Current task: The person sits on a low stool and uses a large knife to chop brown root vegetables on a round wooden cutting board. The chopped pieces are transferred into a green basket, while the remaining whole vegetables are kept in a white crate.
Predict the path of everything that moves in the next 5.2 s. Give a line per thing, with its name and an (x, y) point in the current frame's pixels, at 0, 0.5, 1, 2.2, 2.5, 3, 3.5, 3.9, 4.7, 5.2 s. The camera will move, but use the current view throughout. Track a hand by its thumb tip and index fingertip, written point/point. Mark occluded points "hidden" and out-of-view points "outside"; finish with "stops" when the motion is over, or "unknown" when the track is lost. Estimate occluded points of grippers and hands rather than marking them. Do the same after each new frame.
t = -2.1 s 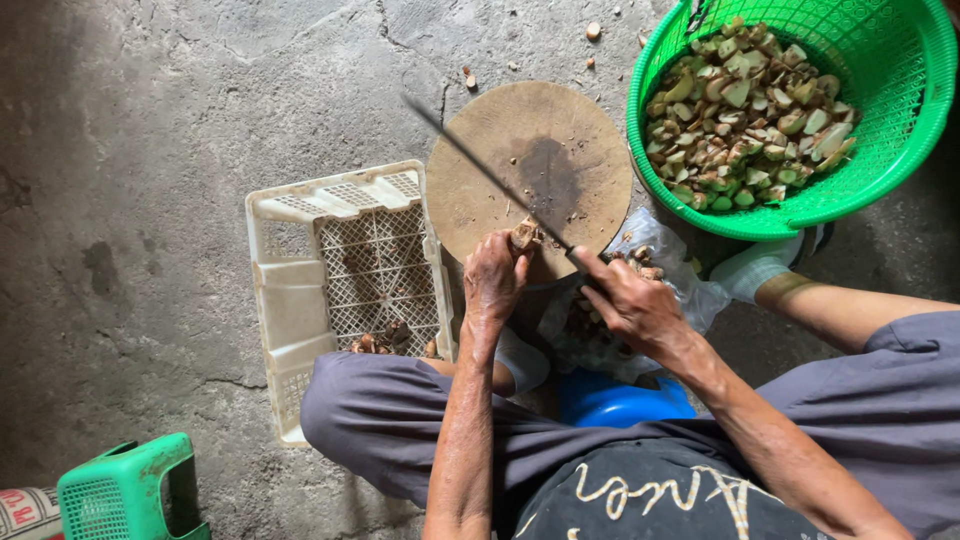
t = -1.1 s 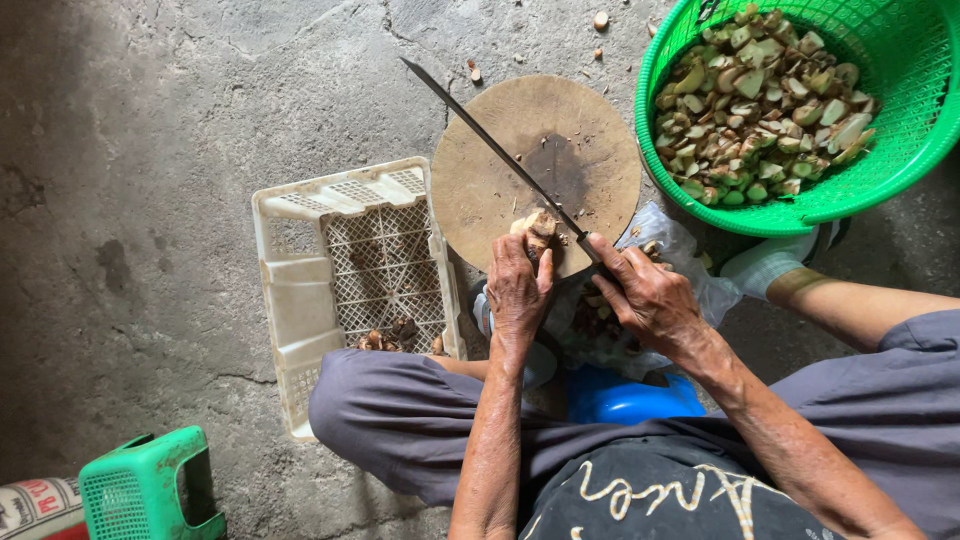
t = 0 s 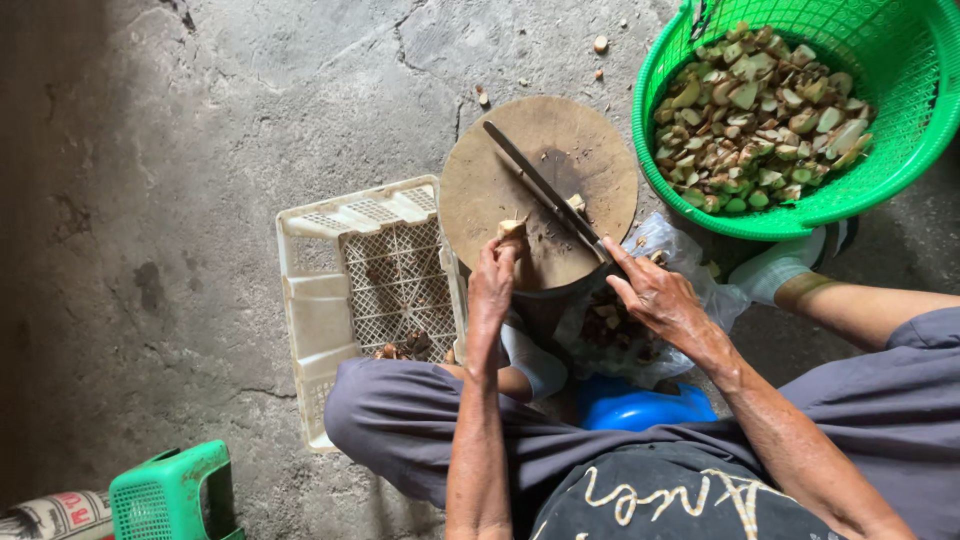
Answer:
large black knife: (570, 214) (522, 186) (532, 197) (537, 206) (555, 220) (559, 224) (550, 246) (525, 218) (555, 232) (561, 227)
large knobby brown root: (513, 237) (525, 230) (529, 230) (529, 244) (529, 246) (531, 245) (528, 257) (538, 254) (543, 257) (553, 255)
left hand: (504, 253)/(507, 236) (519, 239)/(514, 227) (523, 242)/(509, 236) (521, 259)/(507, 254) (529, 268)/(511, 257) (521, 248)/(515, 226) (515, 265)/(510, 237) (532, 272)/(519, 246) (541, 272)/(521, 246) (550, 268)/(538, 250)
right hand: (609, 284)/(607, 236) (585, 275)/(578, 228) (590, 279)/(583, 234) (592, 285)/(584, 239) (598, 280)/(592, 235) (608, 288)/(602, 240) (598, 322)/(596, 274) (597, 307)/(588, 264) (608, 301)/(599, 254) (614, 300)/(608, 253)

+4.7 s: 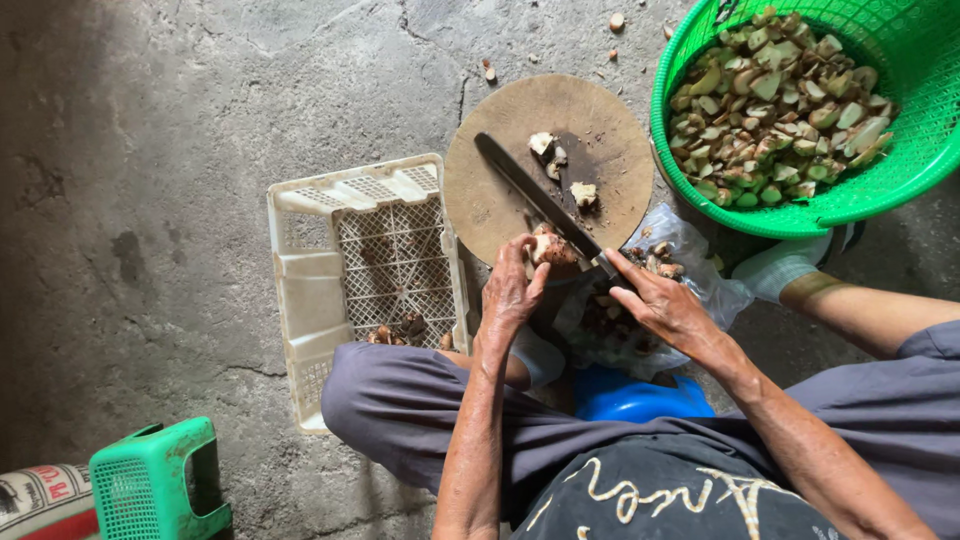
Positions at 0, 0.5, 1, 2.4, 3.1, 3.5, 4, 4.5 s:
large black knife: (564, 224) (571, 219) (573, 185) (568, 200) (703, 168) (685, 186) (623, 207) (583, 214)
large knobby brown root: (550, 249) (559, 246) (563, 242) (534, 243) (519, 247) (519, 247) (526, 231) (559, 248)
bunch of root trimmings: (562, 168) (562, 168) (562, 168) (562, 168) (573, 181) (663, 281) hidden hidden
left hand: (547, 264)/(528, 237) (557, 260)/(544, 241) (550, 263)/(537, 232) (517, 260)/(523, 239) (574, 165)/(552, 139) (646, 252)/(643, 231) (523, 250)/(502, 223) (564, 261)/(544, 237)
right hand: (616, 296)/(609, 248) (622, 296)/(619, 247) (626, 277)/(629, 225) (616, 276)/(613, 229) (739, 296)/(762, 233) (722, 300)/(741, 241) (667, 296)/(674, 248) (636, 308)/(641, 259)

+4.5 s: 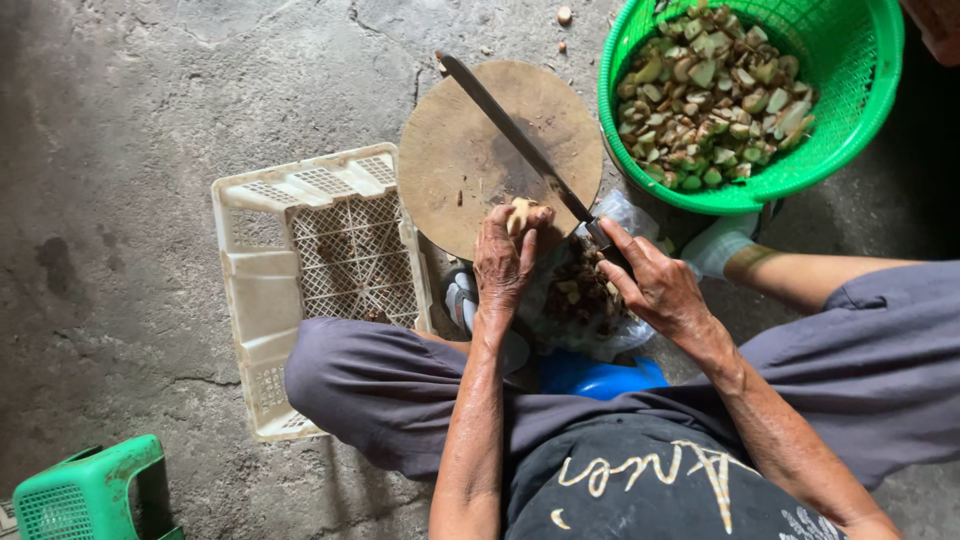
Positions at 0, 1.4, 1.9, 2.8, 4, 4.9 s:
large black knife: (549, 177) (526, 187) (525, 188) (511, 166) (518, 195) (509, 139)
large knobby brown root: (526, 218) (514, 208) (516, 211) (508, 208) (505, 214) (510, 195)
left hand: (531, 230)/(510, 206) (520, 227)/(510, 214) (524, 231)/(513, 216) (507, 229)/(501, 217) (509, 223)/(504, 207) (496, 192)/(485, 195)
right hand: (605, 268)/(607, 217) (575, 251)/(566, 205) (576, 254)/(567, 208) (578, 250)/(570, 201) (574, 259)/(560, 215) (573, 241)/(569, 189)

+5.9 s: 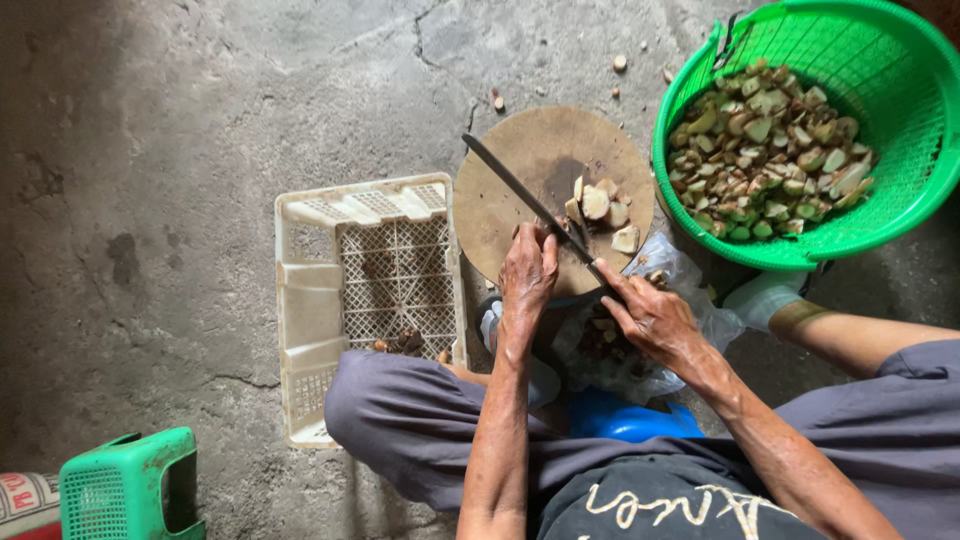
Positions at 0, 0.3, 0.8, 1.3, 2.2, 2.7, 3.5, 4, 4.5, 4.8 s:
large black knife: (558, 229) (571, 239) (556, 205) (543, 213) (577, 224) (561, 235) (636, 223) (646, 279) (630, 289) (630, 289)
left hand: (551, 240)/(540, 238) (548, 238)/(538, 232) (542, 254)/(535, 238) (539, 251)/(537, 240) (549, 246)/(540, 240) (555, 252)/(549, 251) (548, 251)/(534, 242) (619, 209)/(598, 182) (574, 199)/(579, 190) (576, 203)/(579, 194)
right hand: (606, 308)/(599, 264) (605, 294)/(600, 251) (615, 301)/(615, 254) (607, 302)/(599, 255) (626, 308)/(627, 258) (601, 302)/(595, 259) (674, 323)/(684, 273) (680, 355)/(687, 312) (666, 359)/(669, 313) (663, 360)/(667, 311)

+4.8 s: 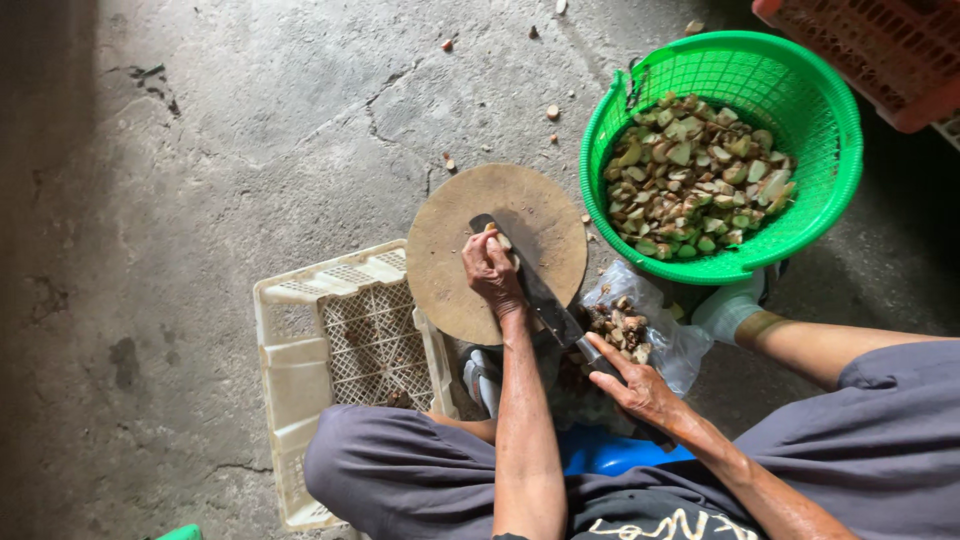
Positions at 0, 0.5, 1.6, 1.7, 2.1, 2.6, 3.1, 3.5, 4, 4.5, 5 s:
large black knife: (552, 314) (721, 207) (513, 278) (517, 270) (505, 249) (534, 215) (540, 215) (539, 220) (522, 220) (524, 222) (536, 266)
bunch of pale root slices: (501, 243) (660, 147) hidden hidden hidden hidden hidden hidden hidden hidden hidden
reddish brown root: hidden hidden hidden hidden (337, 452) hidden hidden hidden (379, 434) (330, 421) (464, 296)
brown root piece: hidden hidden hidden hidden (352, 443) (371, 428) (401, 339) stops
small orange-brown root piece: hidden hidden hidden hidden (420, 401) (420, 401) (409, 399) (415, 360) stops
left hand: (489, 243)/(492, 234) (649, 167)/(625, 129) (476, 368)/(469, 365) (352, 402)/(353, 399) (289, 446)/(299, 442) (379, 423)/(371, 424) (409, 391)/(412, 395) (404, 390)/(413, 398) (379, 426)/(372, 429) (330, 425)/(336, 413) (456, 311)/(448, 301)
right hand: (592, 376)/(589, 329) (722, 317)/(753, 273) (575, 340)/(566, 300) (575, 328)/(569, 288) (568, 303)/(546, 267) (589, 282)/(588, 250) (596, 275)/(596, 250) (599, 285)/(588, 252) (575, 291)/(574, 253) (570, 290)/(573, 259) (572, 326)/(575, 284)

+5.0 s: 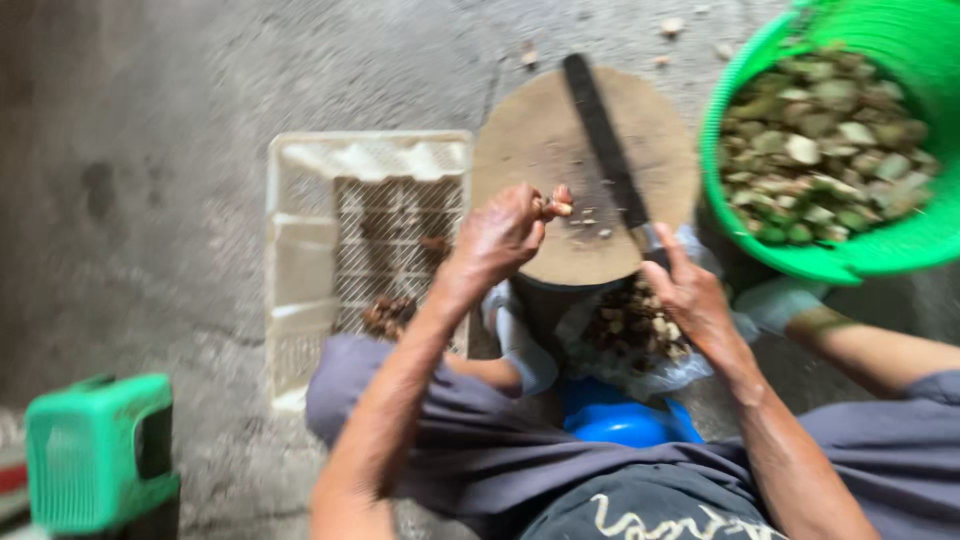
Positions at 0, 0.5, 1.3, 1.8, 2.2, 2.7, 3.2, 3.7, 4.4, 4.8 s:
large black knife: (626, 195) (618, 175) (597, 197) (603, 191) (593, 187) (593, 185) (597, 167) (593, 193) (609, 186) (598, 207)
reddish brown root: (549, 206) (583, 210) (570, 218) (572, 210) (577, 218) (583, 213) (582, 216) (578, 218) (584, 219) (576, 223)
left hand: (540, 218)/(532, 206) (553, 224)/(543, 208) (561, 224)/(552, 222) (562, 226)/(556, 224) (557, 224)/(552, 230) (563, 218)/(558, 221) (568, 221)/(559, 231) stops
right hand: (647, 268)/(663, 225) (657, 276)/(675, 226) (634, 275)/(637, 226) (647, 280)/(654, 229) (642, 272)/(640, 227) (640, 273)/(636, 225) (649, 268)/(655, 220) (636, 278)/(633, 231) (651, 274)/(658, 223) (632, 273)/(628, 224)

